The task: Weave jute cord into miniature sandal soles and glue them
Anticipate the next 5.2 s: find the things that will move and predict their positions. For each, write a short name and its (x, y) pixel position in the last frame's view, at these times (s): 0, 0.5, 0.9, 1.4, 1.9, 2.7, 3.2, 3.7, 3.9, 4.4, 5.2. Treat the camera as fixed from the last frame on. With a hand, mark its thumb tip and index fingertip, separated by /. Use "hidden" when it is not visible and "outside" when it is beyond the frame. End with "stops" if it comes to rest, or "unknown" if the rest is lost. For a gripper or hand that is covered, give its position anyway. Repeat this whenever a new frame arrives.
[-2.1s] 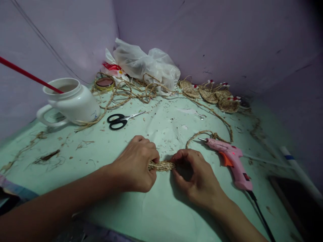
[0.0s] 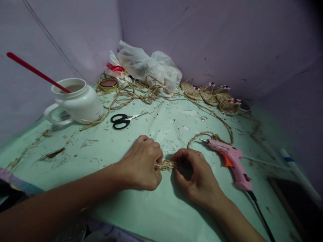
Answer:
woven jute sandal sole with trailing cord: (164, 165) (164, 165) (164, 165) (163, 166) (167, 166) (161, 168) (156, 165) (151, 165) (152, 165) (152, 165) (160, 165)
left hand: (153, 170)/(158, 167) (152, 171)/(157, 168) (153, 171)/(158, 168) (154, 171)/(158, 167) (163, 163)/(164, 146) (152, 134)/(151, 137) (146, 168)/(153, 163) (146, 167)/(149, 171) (146, 167)/(149, 171) (146, 167)/(150, 169) (157, 150)/(157, 143)
right hand: (180, 169)/(175, 160) (180, 169)/(174, 160) (180, 171)/(172, 154) (179, 174)/(168, 151) (190, 154)/(192, 139) (197, 146)/(196, 152) (163, 171)/(164, 158) (157, 170)/(154, 165) (158, 170)/(153, 166) (157, 172)/(154, 166) (198, 156)/(188, 131)

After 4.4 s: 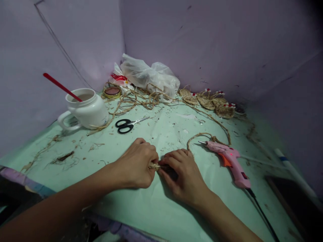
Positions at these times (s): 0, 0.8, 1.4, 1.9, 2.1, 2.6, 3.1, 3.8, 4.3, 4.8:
woven jute sandal sole with trailing cord: (155, 166) (163, 166) (163, 166) (163, 166) (163, 166) (163, 166) (163, 166) (169, 164) (174, 163) (163, 151)
pink hot glue gun: (229, 156) (229, 156) (229, 156) (229, 156) (229, 156) (229, 156) (229, 156) (229, 156) (228, 154) (234, 137)
left hand: (150, 168)/(154, 170) (160, 152)/(159, 146) (185, 139)/(180, 150) (160, 117)/(152, 131) (165, 138)/(168, 130) (173, 121)/(176, 120) (176, 115)/(180, 116) (164, 112)/(166, 113) (173, 168)/(173, 164) (181, 146)/(171, 141)
right hand: (161, 173)/(158, 167) (197, 155)/(188, 133) (198, 166)/(188, 139) unknown

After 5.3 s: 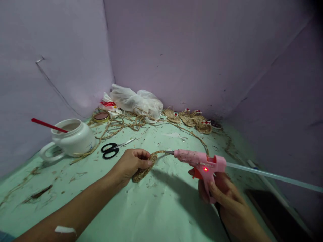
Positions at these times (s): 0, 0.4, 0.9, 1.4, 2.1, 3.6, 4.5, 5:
woven jute sandal sole with trailing cord: (144, 169) (146, 170) (149, 168) (149, 169) (147, 172) (153, 174) stops
pink hot glue gun: (203, 167) (199, 168) (198, 168) (197, 168) (199, 168) (199, 168) (197, 171) (198, 172)
left hand: (157, 164)/(151, 160) (158, 167)/(152, 162) (157, 168)/(154, 165) (157, 169)/(155, 166) (159, 168)/(153, 164) (160, 164)/(155, 160) (158, 160)/(153, 158) (158, 160)/(153, 158)
right hand: (208, 176)/(196, 167) (203, 180)/(193, 177) (203, 180)/(194, 183) (202, 180)/(194, 183) (204, 179)/(195, 184) (205, 181)/(196, 185) (201, 183)/(193, 185) (202, 185)/(194, 187)

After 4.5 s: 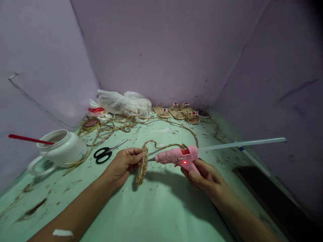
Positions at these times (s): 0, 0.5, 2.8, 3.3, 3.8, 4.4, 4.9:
woven jute sandal sole with trailing cord: (142, 168) (142, 168) (127, 195) (129, 197) (129, 185) (132, 180) (132, 177)
pink hot glue gun: (182, 159) (182, 159) (199, 137) stops
left hand: (147, 156)/(144, 155) (147, 156)/(144, 155) (139, 181)/(138, 178) (139, 185)/(138, 181) (139, 175)/(135, 173) (137, 165)/(135, 166) (137, 164)/(135, 163)
right hand: (187, 169)/(183, 173) (188, 170)/(183, 175) (183, 139)/(182, 135) (151, 171)/(147, 156) (148, 170)/(146, 170) (146, 176)/(141, 169) (148, 179)/(136, 169)

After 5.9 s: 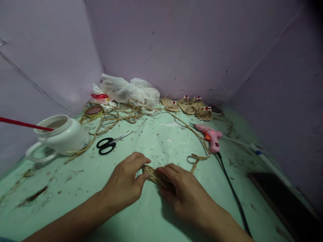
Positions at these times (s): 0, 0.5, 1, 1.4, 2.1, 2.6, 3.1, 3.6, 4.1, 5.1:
woven jute sandal sole with trailing cord: (156, 177) (159, 181) (162, 181) (156, 180) (154, 178) (158, 178) (159, 178) (161, 185) stops
left hand: (146, 172)/(151, 164) (149, 181)/(153, 177) (150, 177)/(152, 178) (150, 180)/(152, 182) (145, 177)/(146, 180) (153, 180)/(158, 181) (156, 179)/(155, 181) (160, 184)/(160, 186) (147, 158)/(151, 162) (149, 167)/(153, 173)
right hand: (166, 191)/(155, 176) (172, 179)/(164, 178) (183, 186)/(167, 183) (162, 189)/(158, 176) (166, 184)/(155, 179) (168, 185)/(158, 181) (169, 186)/(161, 190) (170, 183)/(165, 180) (186, 159)/(184, 153) unknown

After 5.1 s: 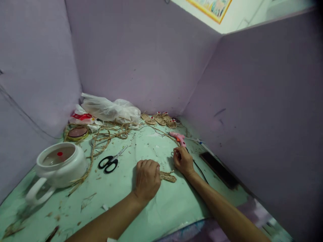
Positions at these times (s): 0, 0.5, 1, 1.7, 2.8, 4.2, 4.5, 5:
left hand: (157, 168)/(160, 172) (157, 168)/(159, 172) (160, 169)/(162, 169) (160, 177)/(161, 172) (160, 176)/(162, 175) (163, 176)/(163, 179) (163, 178)/(162, 179) (164, 180)/(162, 180)

